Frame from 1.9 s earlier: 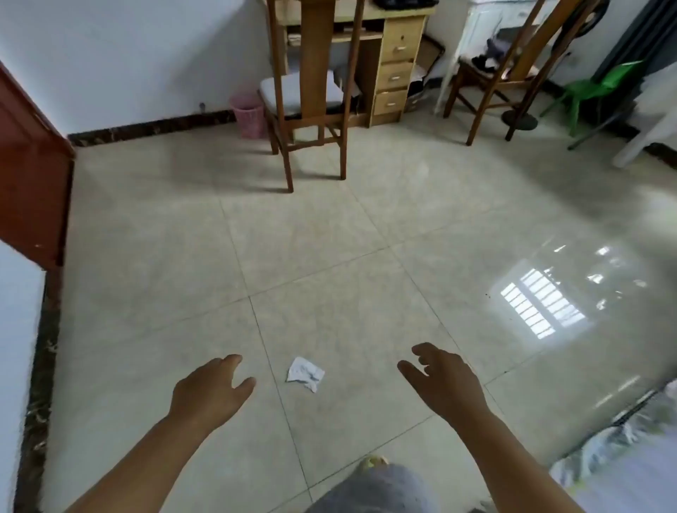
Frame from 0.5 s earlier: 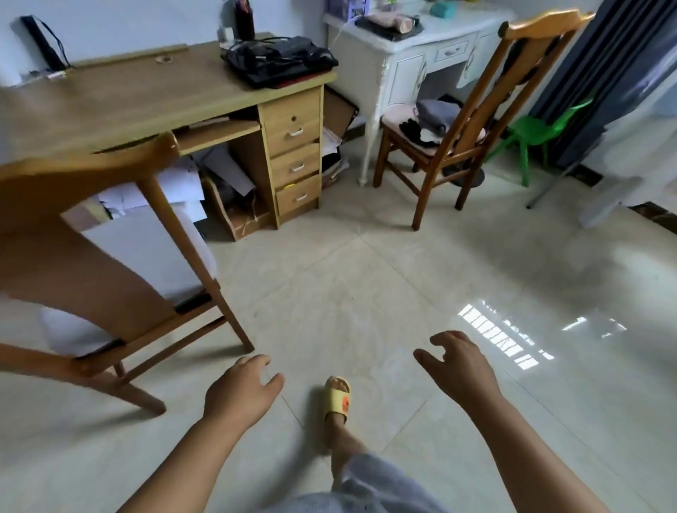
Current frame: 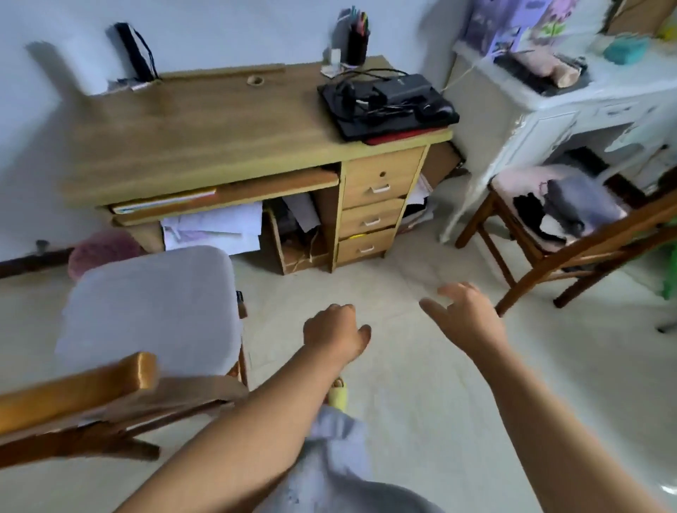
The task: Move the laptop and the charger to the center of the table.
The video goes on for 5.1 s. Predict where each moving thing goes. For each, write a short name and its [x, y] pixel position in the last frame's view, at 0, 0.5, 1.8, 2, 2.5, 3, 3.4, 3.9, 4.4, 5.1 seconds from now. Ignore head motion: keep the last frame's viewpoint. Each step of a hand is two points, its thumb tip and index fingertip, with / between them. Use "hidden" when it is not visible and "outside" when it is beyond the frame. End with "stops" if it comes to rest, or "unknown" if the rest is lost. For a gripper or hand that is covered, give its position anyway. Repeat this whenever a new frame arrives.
black Lenovo laptop: [386, 110] [386, 110] [386, 110] [382, 108] [383, 110] [371, 97] [303, 110] [241, 137] [247, 143] [251, 148]
black charger brick with cable: [401, 89] [401, 89] [401, 89] [397, 88] [397, 87] [386, 67] [315, 74] [252, 100] [257, 105] [257, 99]
black power cord with plug: [354, 97] [354, 97] [354, 97] [342, 92] [341, 90] [328, 75] [251, 87] [183, 104] [189, 105] [190, 100]
black wireless mouse: [435, 109] [435, 109] [435, 109] [429, 107] [429, 103] [420, 79] [350, 81] [277, 107] [275, 110] [272, 89]
left hand: [367, 321]/[350, 310] [390, 162]/[380, 160] [354, 84]/[329, 75] [357, 89]/[329, 79] [362, 90]/[331, 79] [349, 84]/[317, 68] [273, 95]/[235, 81] [200, 117]/[166, 102] [204, 122]/[174, 106] [209, 117]/[171, 91]
right hand: [421, 296]/[436, 287] [456, 155]/[469, 156] [419, 77]/[431, 80] [419, 82]/[429, 78] [414, 89]/[426, 75] [405, 72]/[407, 52] [335, 81]/[341, 61] [268, 108]/[283, 91] [271, 112]/[292, 96] [278, 96]/[286, 79]

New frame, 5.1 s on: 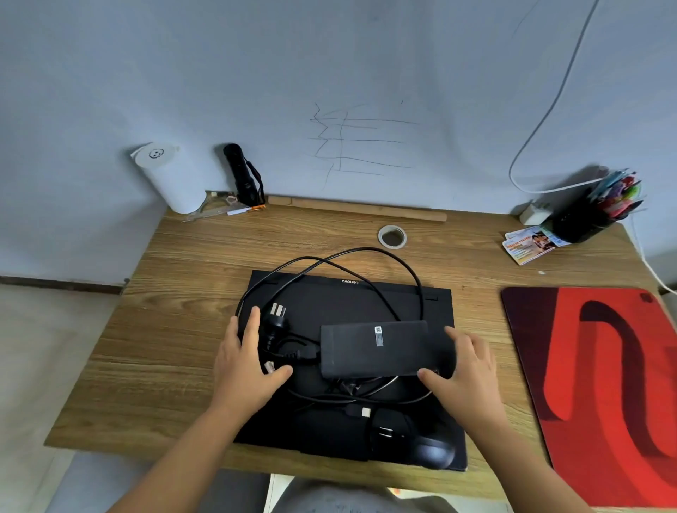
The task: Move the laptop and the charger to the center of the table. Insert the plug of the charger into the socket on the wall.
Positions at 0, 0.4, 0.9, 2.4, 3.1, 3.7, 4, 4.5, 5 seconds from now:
black charger brick with cable: [381, 349] [369, 349] [354, 329] [315, 232] [305, 219] stops
black power cord with plug: [275, 324] [275, 324] [253, 310] [215, 233] [272, 196] [410, 152] [470, 174] [604, 7] outside
left hand: [291, 362]/[251, 303] [291, 369]/[231, 342] [255, 344]/[255, 328] [215, 234]/[200, 235] [271, 201]/[264, 184] [392, 209]/[400, 140] [432, 187]/[444, 168] [549, 85]/[556, 90] [388, 45]/[397, 74]
right hand: [419, 370]/[445, 325] [397, 374]/[394, 308] [379, 353]/[375, 293] [341, 258]/[346, 220] [309, 229]/[315, 218] [421, 130]/[394, 143] [483, 143]/[456, 161] outside outside

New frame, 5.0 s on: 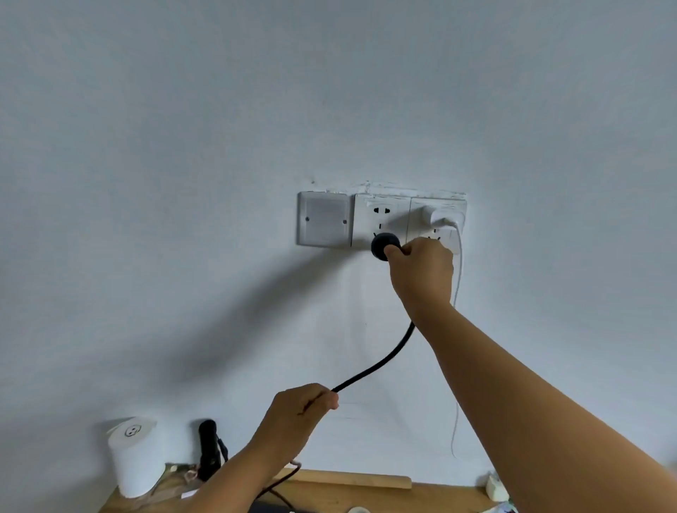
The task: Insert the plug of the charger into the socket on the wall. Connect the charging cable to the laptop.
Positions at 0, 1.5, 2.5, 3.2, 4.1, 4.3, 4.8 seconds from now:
black power cord with plug: [407, 333] [349, 322] [262, 478] stops
left hand: [331, 392]/[338, 409] [300, 369]/[301, 384] outside outside outside outside outside
right hand: [398, 249]/[409, 271] [387, 235]/[385, 249] outside outside outside outside outside

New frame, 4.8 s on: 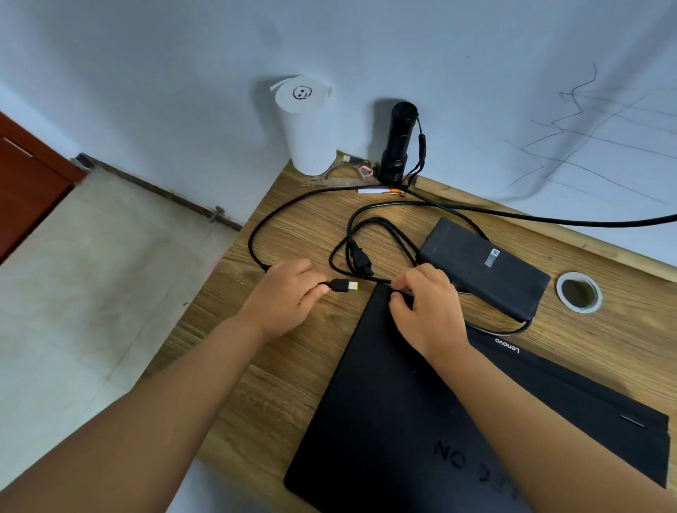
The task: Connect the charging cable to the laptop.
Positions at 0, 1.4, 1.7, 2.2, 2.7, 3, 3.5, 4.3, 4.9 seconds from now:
black power cord with plug: [529, 218] [529, 218] [529, 218] [529, 218] [517, 208] [529, 190] [544, 205] [553, 212] [557, 213]
left hand: [326, 283]/[328, 281] [346, 315]/[354, 305] [350, 317]/[355, 307] [355, 283]/[357, 281] [367, 255]/[389, 242] [398, 229]/[411, 211] [425, 238]/[443, 219] [422, 253]/[431, 240] [417, 257]/[426, 243]
right hand: [396, 291]/[391, 285] [369, 310]/[378, 268] [369, 310]/[376, 269] [390, 282]/[397, 258] [443, 279]/[460, 232] [445, 295]/[465, 228] [465, 296]/[479, 231] [453, 307]/[468, 236] [449, 306]/[462, 238]

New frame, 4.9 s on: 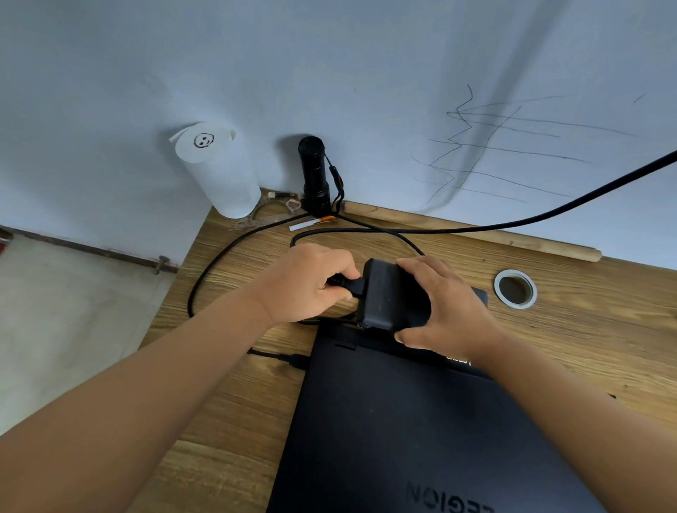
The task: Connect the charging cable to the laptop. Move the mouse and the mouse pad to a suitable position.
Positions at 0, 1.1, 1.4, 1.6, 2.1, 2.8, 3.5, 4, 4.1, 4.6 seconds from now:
black charger brick with cable: [413, 297] [400, 260] stops
black power cord with plug: [465, 230] [643, 209] stops
left hand: [350, 291]/[357, 273] [327, 281]/[334, 249] [317, 293]/[325, 266] [322, 306]/[325, 276] [445, 442]/[454, 412] outside outside outside outside outside
right hand: [392, 334]/[393, 260] [374, 287]/[375, 224] [371, 284]/[374, 223] [393, 280]/[398, 233] [579, 496]/[574, 458] outside outside outside outside outside

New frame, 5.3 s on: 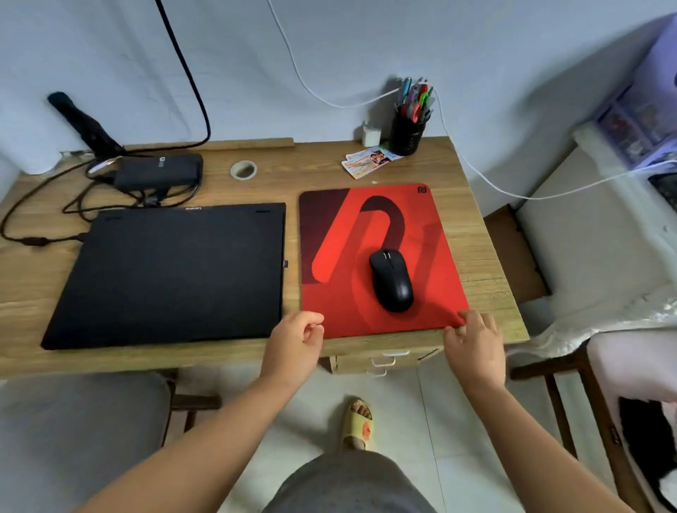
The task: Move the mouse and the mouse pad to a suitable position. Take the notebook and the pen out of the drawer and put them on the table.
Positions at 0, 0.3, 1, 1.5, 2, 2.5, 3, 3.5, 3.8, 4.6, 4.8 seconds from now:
wooden drawer with metal handle: hidden [381, 364] [381, 364] [383, 362] [390, 407] [388, 439] stops
white pen: hidden hidden hidden hidden [381, 381] [381, 381] [388, 375] [373, 383] [370, 385] [358, 401] [367, 431]
black leather notebook: hidden hidden hidden hidden [386, 401] [386, 401] [386, 401] [385, 391] [384, 391] [395, 410] [412, 439]
left hand: [319, 323]/[324, 314] [297, 462]/[305, 455] [335, 438]/[338, 433] [354, 396]/[352, 383] [360, 400]/[359, 384] [381, 413]/[379, 401] [378, 378]/[381, 366] [368, 386]/[369, 379] [366, 388]/[367, 379] [352, 404]/[354, 388] [363, 430]/[365, 424]
right hand: [453, 330]/[459, 318] [422, 446]/[427, 425] [388, 404]/[392, 392] [380, 379]/[383, 370] [393, 406]/[399, 414] [398, 409]/[404, 400] [395, 401]/[403, 376] [392, 390]/[404, 374] [393, 387]/[406, 370] [417, 409]/[415, 399] [441, 444]/[437, 430]

